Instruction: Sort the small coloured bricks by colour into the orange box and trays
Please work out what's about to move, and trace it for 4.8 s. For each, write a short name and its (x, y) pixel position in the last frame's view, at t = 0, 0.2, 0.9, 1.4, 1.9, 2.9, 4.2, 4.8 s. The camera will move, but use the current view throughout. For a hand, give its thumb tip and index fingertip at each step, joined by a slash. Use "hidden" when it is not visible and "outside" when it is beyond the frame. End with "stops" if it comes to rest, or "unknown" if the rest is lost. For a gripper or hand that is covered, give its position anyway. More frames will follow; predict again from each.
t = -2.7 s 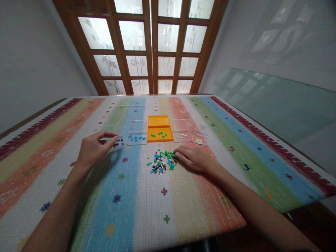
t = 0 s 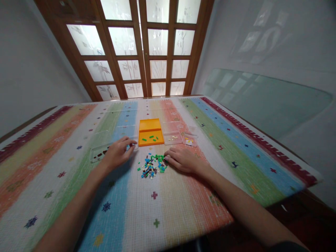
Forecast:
small blue brick: hidden hidden hidden (148, 159) (146, 159) (131, 142) (128, 141) hidden
left hand: (134, 147)/(136, 147) (144, 160)/(147, 160) (144, 161)/(150, 161) (145, 162)/(152, 162) (143, 161)/(148, 163) (129, 143)/(132, 143) (126, 142)/(129, 144) (131, 145)/(137, 143)

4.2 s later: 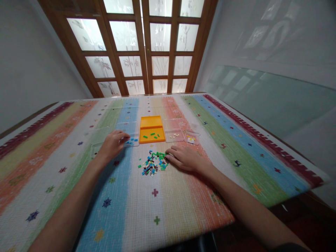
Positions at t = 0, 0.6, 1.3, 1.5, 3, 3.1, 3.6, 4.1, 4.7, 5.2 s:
left hand: (126, 139)/(130, 140) (131, 141)/(137, 140) (140, 158)/(145, 155) (140, 158)/(145, 155) (143, 159)/(147, 156) stops
right hand: (167, 157)/(167, 159) (167, 157)/(167, 158) (165, 156)/(160, 154) (165, 155)/(161, 155) (167, 155)/(162, 154) stops

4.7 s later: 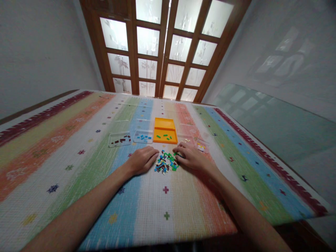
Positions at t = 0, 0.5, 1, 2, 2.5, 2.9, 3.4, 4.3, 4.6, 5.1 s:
small green brick: hidden (174, 152) (173, 143) (164, 135) hidden hidden hidden hidden hidden hidden
small green brick: hidden hidden hidden hidden (169, 154) (169, 149) (165, 135) (164, 134) hidden hidden
right hand: (177, 156)/(174, 154) (176, 155)/(174, 157) (174, 146)/(174, 146) (167, 136)/(163, 136) (175, 155)/(168, 157) (171, 151)/(169, 151) (166, 135)/(166, 137) (166, 135)/(163, 135) (167, 136)/(165, 137) (166, 133)/(162, 132)

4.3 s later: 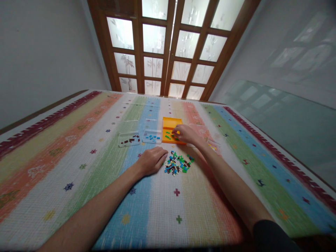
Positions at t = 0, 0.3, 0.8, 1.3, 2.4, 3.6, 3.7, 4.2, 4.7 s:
right hand: (175, 135)/(172, 135) (175, 136)/(173, 137) (174, 133)/(171, 132) (173, 132)/(170, 133) (173, 135)/(168, 135) (177, 155)/(174, 155) (178, 154)/(175, 155) (177, 155)/(175, 153) (180, 151)/(176, 149)

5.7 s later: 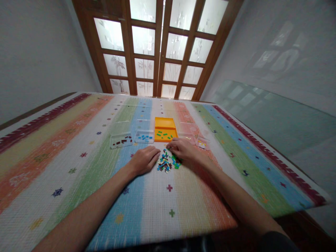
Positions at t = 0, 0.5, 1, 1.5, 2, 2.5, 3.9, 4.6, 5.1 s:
small green brick: (167, 147) (167, 148) (166, 132) (164, 133) hidden hidden hidden hidden hidden
small cream brick: hidden hidden hidden hidden hidden hidden (178, 146) (183, 136) hidden
left hand: (159, 155)/(161, 155) (159, 155)/(160, 155) (159, 155)/(160, 156) (159, 155)/(160, 156) (159, 155)/(161, 155) (155, 156)/(160, 156) (156, 162)/(159, 162) stops
right hand: (171, 149)/(166, 150) (173, 150)/(168, 153) (169, 133)/(167, 134) (167, 133)/(165, 134) (178, 134)/(173, 135) (177, 160)/(173, 159) (180, 148)/(178, 149) (185, 137)/(182, 135) (184, 138)/(182, 135)

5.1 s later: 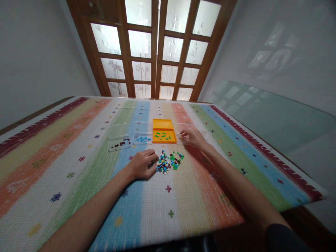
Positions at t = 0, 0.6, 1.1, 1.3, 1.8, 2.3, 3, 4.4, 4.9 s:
small cream brick: hidden hidden hidden hidden hidden hidden hidden (162, 151) (180, 136)
left hand: (155, 164)/(157, 164) (154, 163)/(157, 163) (148, 155)/(151, 156) (149, 156)/(152, 156) stops
right hand: (182, 138)/(180, 136) (168, 158)/(164, 159) (159, 161)/(157, 163) (159, 160)/(157, 163) (159, 163)/(159, 163) (160, 160)/(159, 160) (159, 161)/(157, 163) (165, 151)/(164, 154) (182, 138)/(180, 138)

